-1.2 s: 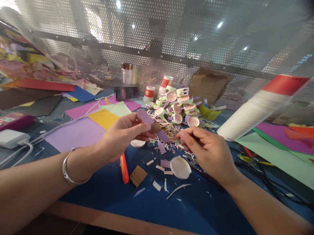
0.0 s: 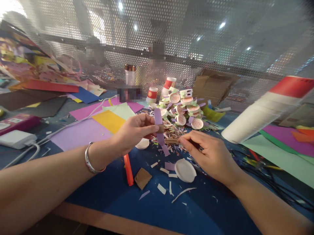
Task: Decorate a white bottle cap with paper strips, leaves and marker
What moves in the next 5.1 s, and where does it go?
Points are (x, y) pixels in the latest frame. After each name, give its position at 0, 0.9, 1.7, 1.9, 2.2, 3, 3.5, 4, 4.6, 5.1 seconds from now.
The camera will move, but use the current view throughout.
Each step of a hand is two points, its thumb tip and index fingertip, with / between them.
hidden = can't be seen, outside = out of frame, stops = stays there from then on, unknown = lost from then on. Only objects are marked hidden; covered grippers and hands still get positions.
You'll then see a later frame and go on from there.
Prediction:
purple paper strip with cardboard square: (159, 127) (153, 121) (152, 122) (152, 122) (153, 122) (155, 125) (157, 126) (161, 129) (162, 130) (170, 130)
left hand: (161, 126)/(155, 125) (154, 120)/(149, 121) (154, 121)/(150, 121) (153, 120)/(150, 120) (154, 121)/(150, 121) (157, 124)/(153, 124) (158, 127)/(155, 124) (162, 131)/(157, 127) (162, 130)/(156, 126) (162, 139)/(160, 132)
right hand: (182, 140)/(180, 147) (181, 142)/(178, 147) (181, 142)/(178, 146) (180, 143)/(177, 146) (179, 142)/(176, 145) (180, 142)/(178, 146) (180, 147)/(177, 150) (178, 146)/(175, 150) (182, 142)/(178, 144) (179, 139)/(179, 143)

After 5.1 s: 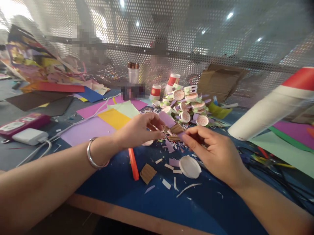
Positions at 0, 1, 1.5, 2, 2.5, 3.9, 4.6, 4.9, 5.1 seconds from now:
purple paper strip with cardboard square: (174, 127) (168, 143) (168, 145) (171, 148) (162, 130) (162, 129) (165, 147) (165, 150) (165, 152)
white round cap: (190, 166) (190, 166) (190, 166) (190, 166) (190, 166) (188, 161) (181, 151) (178, 153) (178, 154)
smaller white round cap: (148, 142) (166, 145) (169, 147) (169, 148) (159, 131) (161, 129) hidden hidden hidden
left hand: (166, 136)/(163, 129) (168, 154)/(170, 137) (172, 161)/(173, 139) (176, 148)/(174, 139) (165, 130)/(163, 123) (167, 140)/(164, 121) (175, 164)/(173, 140) (179, 168)/(174, 145) (180, 171)/(173, 146)
right hand: (183, 136)/(183, 140) (175, 145)/(178, 152) (175, 148)/(178, 152) (175, 148)/(178, 152) (183, 177)/(195, 182) (186, 168)/(185, 158) (180, 160)/(176, 141) (179, 160)/(173, 141) (179, 162)/(173, 144)

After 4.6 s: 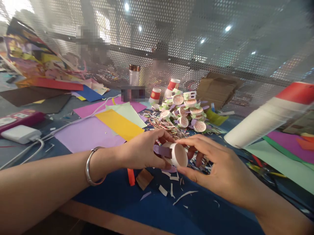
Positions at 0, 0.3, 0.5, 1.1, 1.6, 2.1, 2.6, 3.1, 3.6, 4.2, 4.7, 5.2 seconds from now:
purple paper strip with cardboard square: (164, 151) (163, 154) (163, 156) (163, 156) (163, 156) (167, 152) (166, 151) (163, 151) hidden hidden hidden (187, 140)
white round cap: (179, 156) (177, 158) (176, 159) (175, 159) (175, 160) (180, 158) (179, 158) (176, 159) (173, 155) (171, 148) (172, 150) (173, 147)
left hand: (173, 170)/(172, 145) (177, 175)/(172, 150) (178, 177)/(171, 150) (175, 177)/(170, 148) (176, 176)/(176, 142) (181, 164)/(178, 144) (178, 162)/(177, 143) (180, 161)/(176, 140) (174, 162)/(174, 148) (176, 154)/(169, 143) (177, 158)/(166, 146) (179, 156)/(166, 142)
right hand: (178, 166)/(175, 146) (177, 166)/(172, 146) (177, 168)/(172, 149) (176, 168)/(171, 150) (175, 167)/(171, 149) (178, 165)/(174, 149) (177, 166)/(173, 152) (172, 168)/(172, 152) (174, 165)/(171, 143) (185, 150)/(178, 145) (184, 151)/(182, 150) (185, 149)/(188, 146)

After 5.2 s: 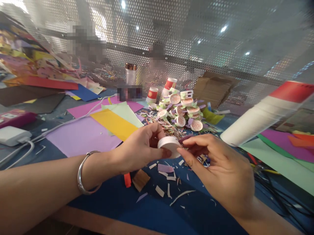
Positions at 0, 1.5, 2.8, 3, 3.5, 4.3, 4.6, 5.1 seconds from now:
purple paper strip with cardboard square: (184, 140) (172, 136) (175, 158) (175, 159) (175, 163) stops
white round cap: (169, 146) (167, 146) (169, 147) (169, 147) (171, 153) (173, 158) stops
smaller white round cap: hidden hidden (179, 147) (180, 148) (180, 155) (181, 164) stops
left hand: (175, 156)/(162, 142) (174, 153)/(173, 153) (174, 160)/(183, 140) (174, 161)/(180, 142) (179, 172)/(179, 145) (187, 186)/(178, 152) (188, 188)/(178, 152) (186, 188)/(176, 153)
right hand: (182, 149)/(184, 146) (181, 149)/(179, 147) (183, 148)/(184, 142) (182, 148)/(184, 144) (181, 151)/(182, 148) (182, 153)/(183, 155) (180, 153)/(180, 156) (181, 154)/(179, 157)

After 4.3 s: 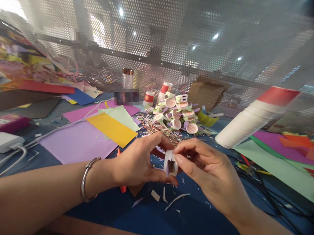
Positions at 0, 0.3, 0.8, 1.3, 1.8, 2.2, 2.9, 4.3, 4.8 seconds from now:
purple paper strip with cardboard square: (170, 166) (169, 168) (168, 166) (166, 159) (165, 162) (166, 163) (167, 165) (170, 149) (171, 153)
white round cap: (167, 162) (167, 163) (165, 162) (163, 159) (162, 160) (163, 161) (163, 163) (157, 153) (157, 152)
smaller white round cap: (175, 167) (174, 168) (174, 168) (172, 162) (171, 164) (172, 166) (171, 167) (164, 148) (165, 147)
left hand: (180, 190)/(172, 155) (181, 192)/(172, 156) (180, 192)/(170, 157) (178, 186)/(167, 155) (177, 189)/(168, 156) (175, 191)/(167, 158) (176, 192)/(170, 161) (174, 162)/(170, 162) (173, 164)/(174, 149)
right hand: (176, 156)/(176, 159) (174, 157)/(174, 160) (174, 157)/(173, 161) (175, 155)/(169, 155) (174, 157)/(172, 157) (174, 158)/(170, 159) (173, 160)/(169, 156) (168, 163)/(171, 159) (167, 164)/(172, 161)

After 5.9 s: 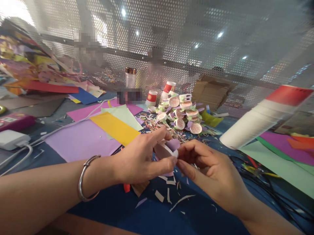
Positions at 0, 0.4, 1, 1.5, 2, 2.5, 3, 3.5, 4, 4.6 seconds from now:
purple paper strip with cardboard square: (172, 145) (173, 142) (168, 140) (169, 138) (168, 138) (169, 138) (170, 139) (167, 137) (167, 136) (169, 134)
left hand: (177, 161)/(170, 152) (181, 158)/(170, 150) (177, 153)/(163, 151) (181, 149)/(167, 151) (183, 151)/(170, 150) (184, 155)/(171, 149) (183, 155)/(171, 149) (184, 149)/(170, 146) (184, 152)/(172, 148) (182, 168)/(169, 146)
right hand: (175, 159)/(177, 161) (175, 161)/(176, 157) (171, 166)/(175, 161) (173, 162)/(175, 159) (172, 158)/(174, 159) (173, 159)/(174, 156) (174, 159)/(173, 158) (171, 157)/(171, 157) (172, 160)/(175, 161) (175, 155)/(177, 160)

